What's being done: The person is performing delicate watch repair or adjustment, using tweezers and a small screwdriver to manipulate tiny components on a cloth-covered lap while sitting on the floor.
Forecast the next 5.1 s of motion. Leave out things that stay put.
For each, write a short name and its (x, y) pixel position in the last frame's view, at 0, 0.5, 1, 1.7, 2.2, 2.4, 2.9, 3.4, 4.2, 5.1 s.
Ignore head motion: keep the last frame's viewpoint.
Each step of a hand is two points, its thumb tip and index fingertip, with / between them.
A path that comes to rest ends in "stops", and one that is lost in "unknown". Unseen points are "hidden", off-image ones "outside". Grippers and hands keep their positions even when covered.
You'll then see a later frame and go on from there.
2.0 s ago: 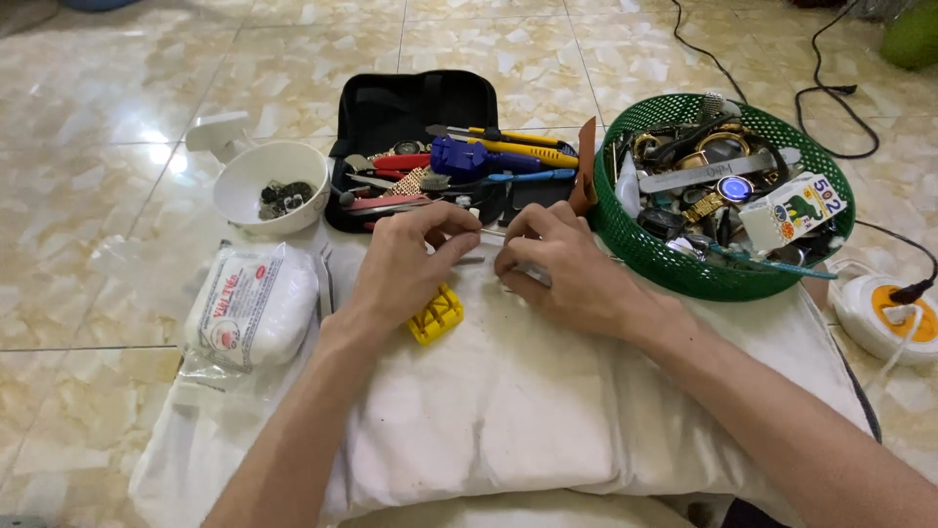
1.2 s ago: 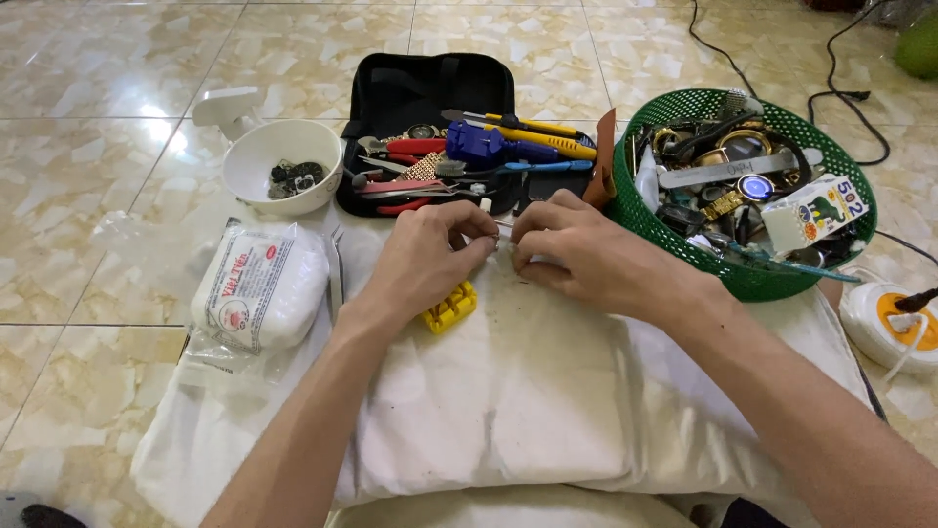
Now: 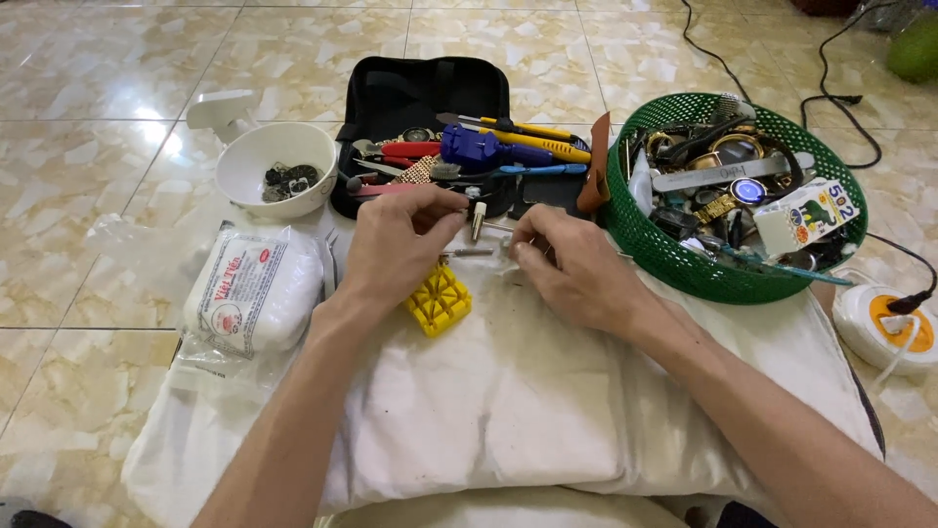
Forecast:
wristwatch with metal link band: hidden hidden (430, 260) (427, 262) (424, 264) (424, 262) (438, 262) (474, 228) (476, 228) (460, 244)
left hand: (458, 220)/(469, 207) (492, 276)/(499, 271) (420, 248)/(419, 243) (420, 251)/(444, 241) (419, 246)/(438, 232) (430, 237)/(445, 216) (424, 258)/(434, 245) (460, 227)/(470, 199) (462, 246)/(483, 216) (472, 244)/(478, 242)
right hand: (519, 249)/(518, 253) (534, 276)/(528, 275) (513, 264)/(505, 262) (454, 272)/(448, 262) (465, 292)/(462, 282) (459, 278)/(449, 266) (460, 275)/(449, 266) (502, 209)/(485, 196) (493, 231)/(495, 212) (486, 285)/(481, 268)

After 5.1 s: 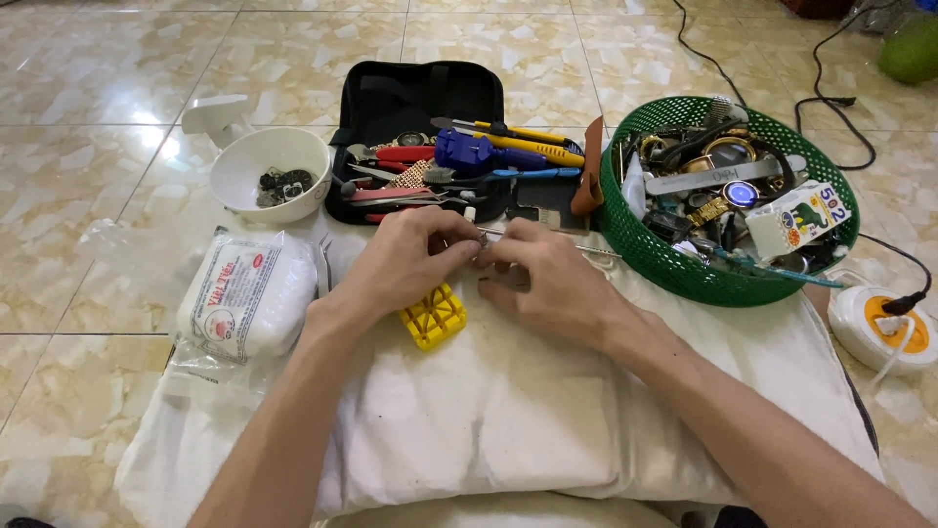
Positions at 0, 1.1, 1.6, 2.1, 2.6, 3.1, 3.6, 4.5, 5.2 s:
small metal watch link: (484, 279) (494, 235) (491, 235) (494, 242) (496, 244) (498, 247) (495, 248) hidden hidden
left hand: (470, 247)/(475, 244) (474, 242)/(482, 239) (477, 251)/(485, 242) (481, 254)/(487, 244) stops
right hand: (483, 287)/(478, 270) (508, 245)/(499, 224) (509, 243)/(495, 228) (504, 250)/(495, 234) (502, 249)/(510, 224) (513, 244)/(509, 229) (504, 255)/(503, 225) (497, 257)/(499, 225) (533, 265)/(519, 257)

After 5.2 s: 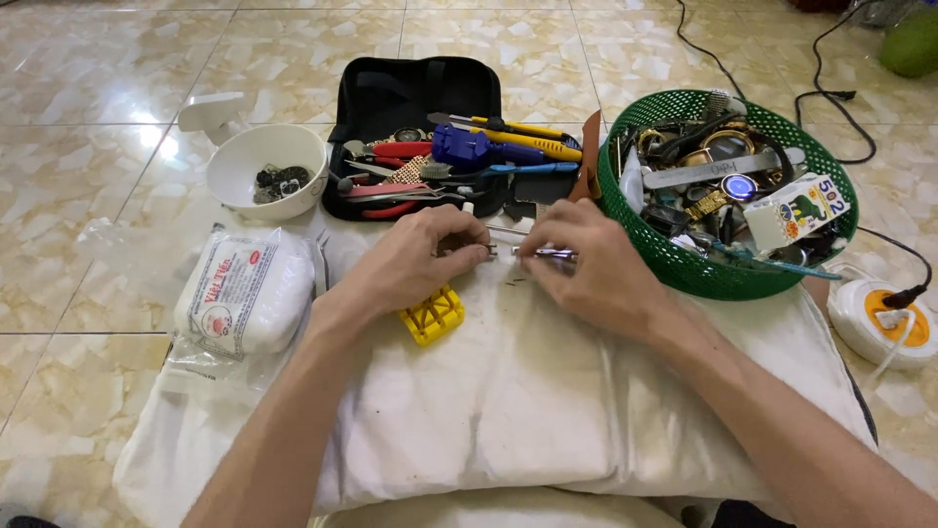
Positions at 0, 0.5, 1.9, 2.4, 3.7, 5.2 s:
right hand: (533, 262)/(519, 254) (519, 273)/(523, 276) (509, 239)/(495, 231) (500, 250)/(486, 239) (501, 255)/(486, 234) (495, 232)/(493, 243)

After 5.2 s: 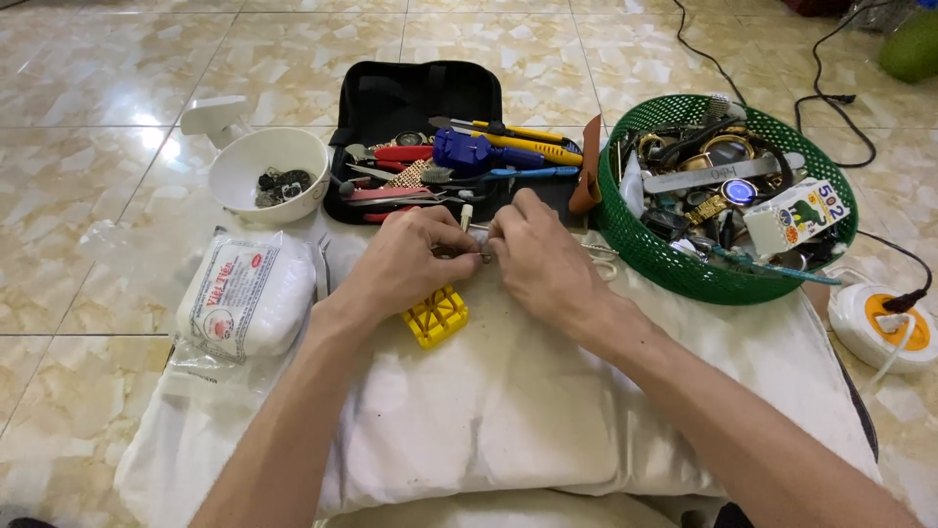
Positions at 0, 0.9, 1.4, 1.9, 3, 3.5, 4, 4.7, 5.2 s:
right hand: (496, 235)/(494, 245) (529, 213)/(509, 212) (554, 221)/(530, 219) (568, 203)/(544, 207) (552, 217)/(528, 214) (519, 250)/(501, 234) (518, 260)/(497, 247) (518, 250)/(508, 241) (509, 251)/(496, 246)

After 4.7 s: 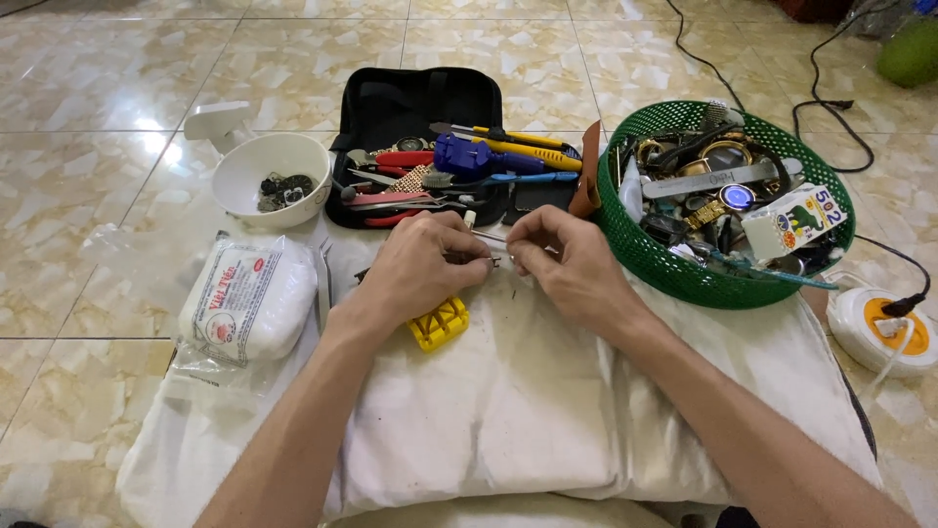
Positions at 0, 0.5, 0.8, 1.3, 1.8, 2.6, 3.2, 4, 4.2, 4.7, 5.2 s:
wristwatch with metal link band: (459, 257) (458, 255) (453, 249) (449, 249) (442, 236) (440, 236) (445, 239) (456, 252) (457, 258) stops
left hand: (490, 270)/(490, 254) (490, 263)/(491, 247) (481, 256)/(487, 242) (474, 256)/(483, 243) (468, 242)/(478, 232) (466, 241)/(473, 231) (467, 242)/(475, 233) (487, 258)/(491, 244) (489, 259)/(493, 247) (491, 265)/(493, 249) (491, 267)/(490, 252)
right hand: (519, 251)/(509, 242) (510, 253)/(497, 247) (525, 235)/(513, 229) (553, 225)/(537, 204) (568, 191)/(539, 192) (501, 259)/(489, 255) (489, 258)/(484, 256) (531, 245)/(527, 235) (518, 246)/(504, 231) (508, 258)/(494, 242) (505, 260)/(497, 240)

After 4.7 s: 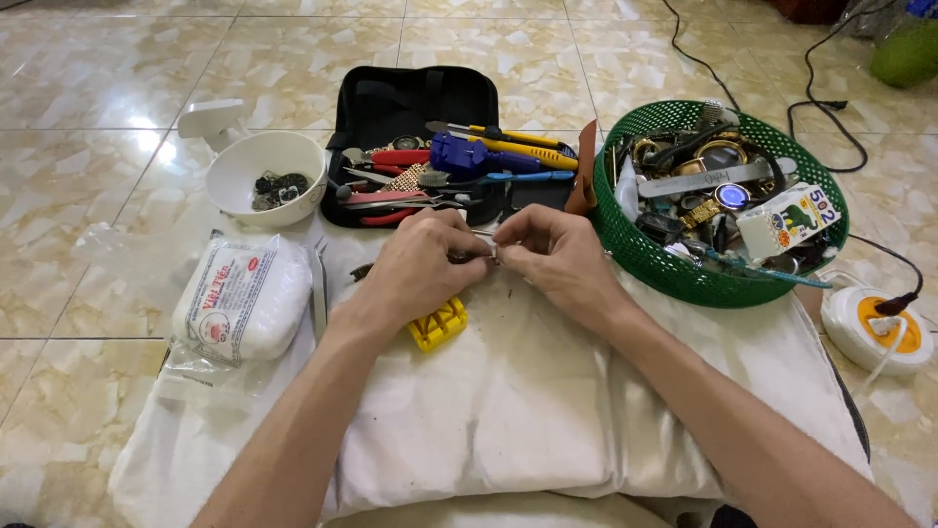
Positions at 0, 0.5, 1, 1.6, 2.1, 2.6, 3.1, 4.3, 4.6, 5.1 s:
small watchmaker's hammer: (484, 233) (484, 233) (484, 233) (484, 233) (512, 233) (519, 214) (543, 239) (537, 249) (543, 237) (533, 253)
wristwatch with metal link band: (460, 257) (461, 258) (460, 259) (461, 257) (461, 255) (460, 253) (458, 246) (462, 252) (482, 250) (481, 251)
right hand: (507, 256)/(493, 240) (504, 258)/(495, 237) (508, 264)/(495, 244) (520, 262)/(494, 255) (538, 237)/(522, 228) (535, 218)/(529, 215) (556, 246)/(552, 239) (548, 253)/(544, 247) (559, 243)/(550, 236) (550, 254)/(542, 252)

